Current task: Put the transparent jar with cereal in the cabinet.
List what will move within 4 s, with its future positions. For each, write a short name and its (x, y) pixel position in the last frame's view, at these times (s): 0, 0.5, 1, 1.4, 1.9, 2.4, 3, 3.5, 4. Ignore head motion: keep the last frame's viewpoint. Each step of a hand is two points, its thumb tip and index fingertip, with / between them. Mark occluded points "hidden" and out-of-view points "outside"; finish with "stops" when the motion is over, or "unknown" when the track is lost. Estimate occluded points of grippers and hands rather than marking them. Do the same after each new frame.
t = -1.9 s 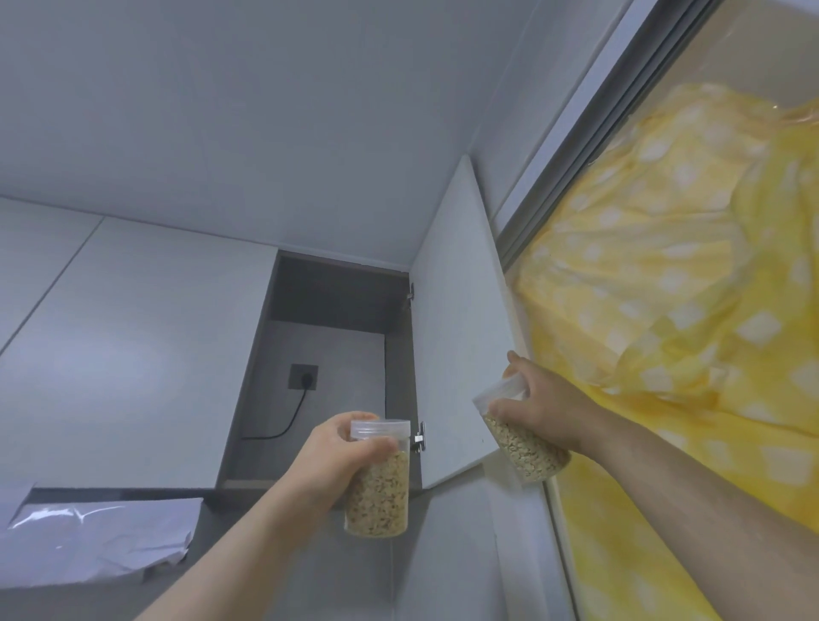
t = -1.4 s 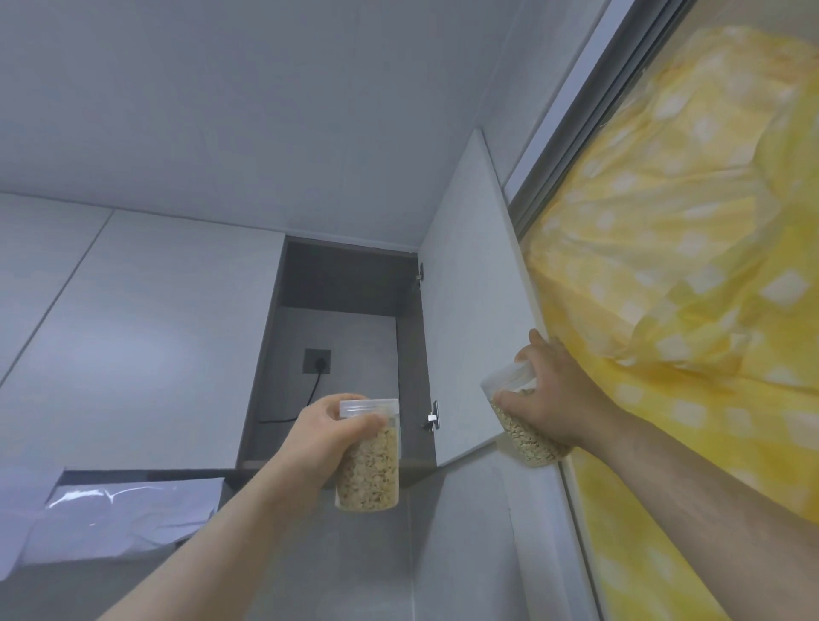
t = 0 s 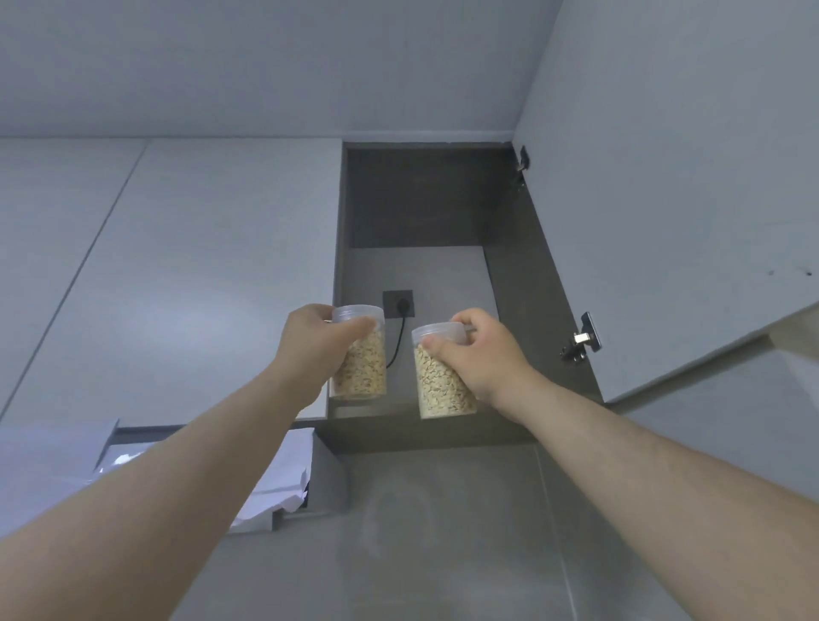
clear jar of cereal: (358, 352) (367, 357) (379, 376) (382, 375) (378, 378) (369, 378) (361, 379) (361, 380) (357, 384)
clear jar of cereal: (443, 371) (431, 355) (424, 373) (421, 375) (413, 374) (405, 375) (399, 375) (400, 377) (394, 380)
left hand: (370, 313)/(356, 314) (376, 326)/(367, 330) (381, 347)/(367, 333) (387, 371)/(370, 330) (391, 381)/(387, 336) (383, 389)/(373, 331) (372, 383)/(363, 340) (370, 374)/(362, 341) (359, 368)/(356, 335)
right hand: (423, 338)/(444, 332) (422, 323)/(435, 319) (427, 376)/(418, 340) (420, 386)/(421, 336) (420, 395)/(412, 331) (411, 393)/(406, 334) (406, 393)/(403, 334) (414, 396)/(408, 335) (411, 393)/(402, 350)

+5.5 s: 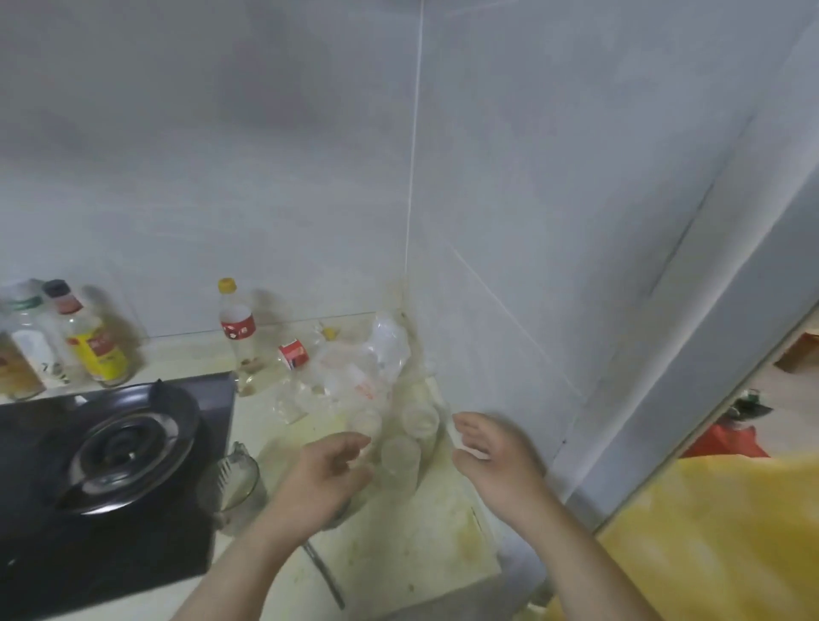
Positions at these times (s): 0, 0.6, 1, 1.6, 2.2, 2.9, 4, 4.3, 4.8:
clear jar of cereal: (399, 465) (398, 451) (399, 454) (346, 462) (293, 464) outside hidden hidden hidden
clear jar of cereal: (420, 428) (422, 423) (422, 424) (423, 424) (407, 403) outside hidden hidden outside
left hand: (379, 468)/(378, 452) (412, 478)/(399, 439) (404, 472)/(394, 445) (365, 476)/(350, 458) (314, 467)/(279, 416) unknown
right hand: (452, 453)/(449, 421) (425, 432)/(423, 411) (425, 436)/(421, 412) (411, 446)/(419, 431) (398, 397)/(417, 351) outside unknown

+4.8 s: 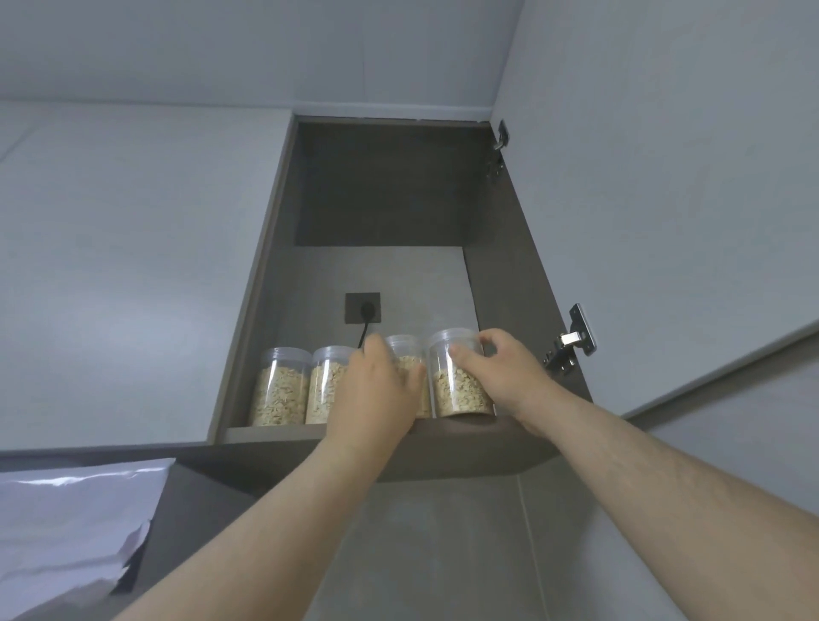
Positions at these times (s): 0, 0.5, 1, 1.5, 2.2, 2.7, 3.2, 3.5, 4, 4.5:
clear jar of cereal: (406, 378) (402, 380) (391, 382) (389, 384) (389, 385) (382, 383) stops
clear jar of cereal: (459, 374) (454, 375) (444, 379) (441, 381) (438, 383) stops
left hand: (417, 357)/(389, 355) (412, 383)/(393, 307) (405, 382)/(382, 325) (403, 382)/(383, 326) (403, 383)/(383, 325) (384, 384)/(365, 329) outside/(310, 529) outside unknown
right hand: (449, 343)/(465, 336) (462, 393)/(450, 322) (454, 402)/(445, 325) (452, 402)/(447, 325) (445, 402)/(443, 325) (453, 383)/(458, 355) outside/(428, 567) outside unknown

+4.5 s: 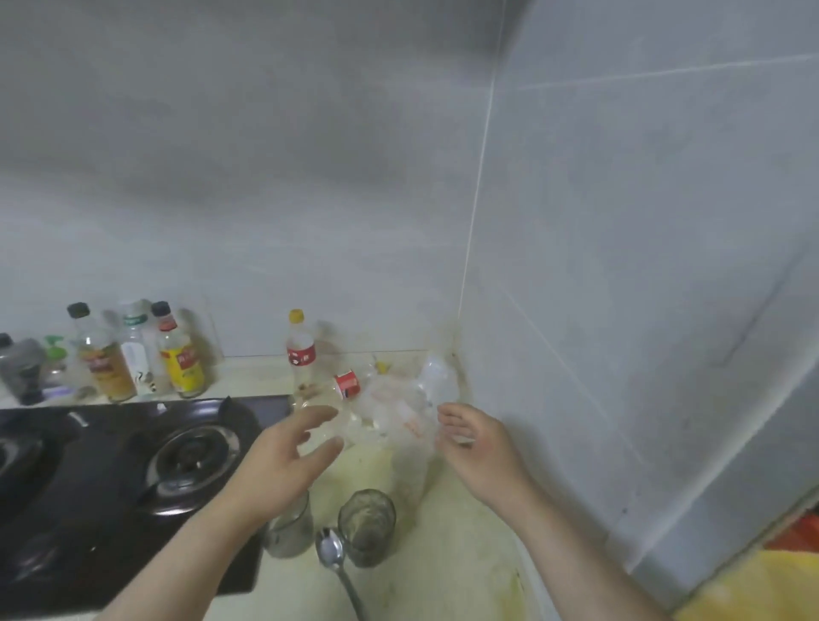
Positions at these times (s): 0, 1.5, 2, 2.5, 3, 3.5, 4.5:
clear jar of cereal: (409, 471) (423, 423) (434, 312) (462, 46) outside outside outside
left hand: (346, 440)/(343, 416) (342, 473)/(345, 458) unknown
right hand: (432, 435)/(433, 409) (417, 450)/(428, 414) unknown

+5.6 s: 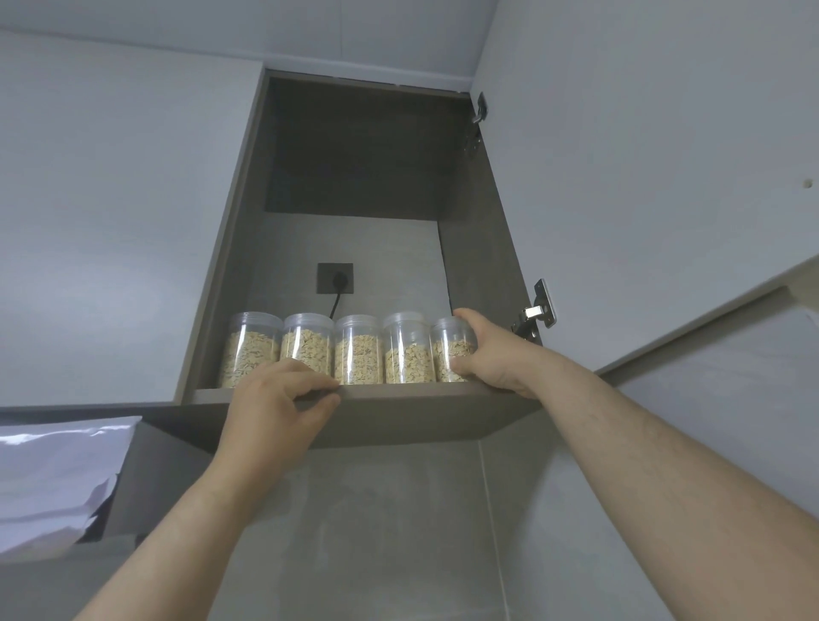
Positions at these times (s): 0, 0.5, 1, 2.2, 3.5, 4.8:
white cabinet door: (653, 154) (653, 154) (653, 154) (653, 154) (460, 88) (386, 209)
left hand: (337, 393)/(339, 387) (339, 393)/(341, 390) (336, 432)/(340, 394) (490, 484)/(484, 433) outside (182, 318)/(204, 251)
right hand: (453, 364)/(452, 305) (439, 373)/(431, 347) (437, 414)/(425, 390) unknown

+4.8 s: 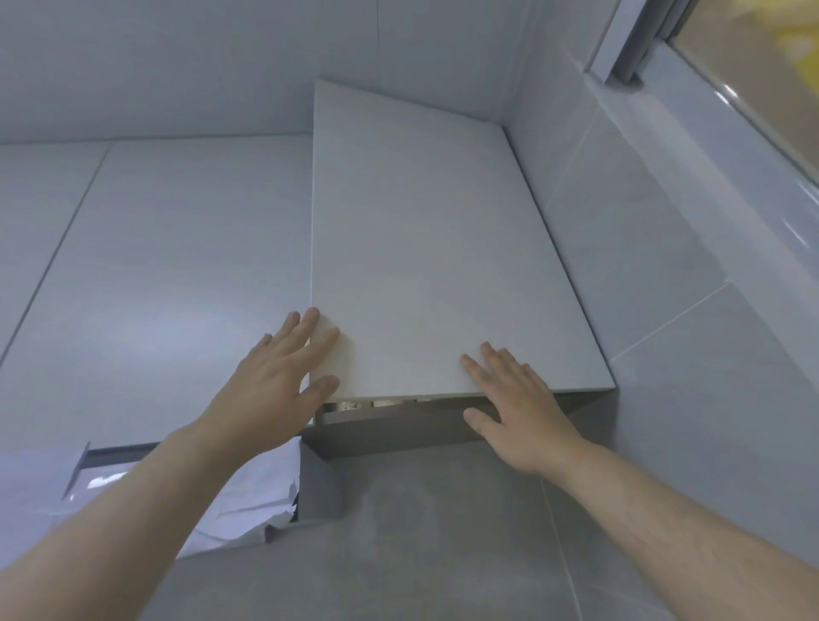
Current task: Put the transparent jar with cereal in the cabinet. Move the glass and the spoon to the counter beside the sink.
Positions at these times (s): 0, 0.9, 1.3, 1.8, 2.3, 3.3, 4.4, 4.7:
white cabinet door: (442, 256) (445, 276) (449, 283) (452, 269) (452, 269) hidden hidden hidden
left hand: (336, 368)/(338, 319) (337, 414)/(334, 373) (335, 426)/(337, 376) (364, 429)/(352, 398) outside unknown
right hand: (465, 404)/(462, 349) (468, 430)/(460, 381) (469, 435)/(461, 384) (489, 471)/(484, 443) outside unknown

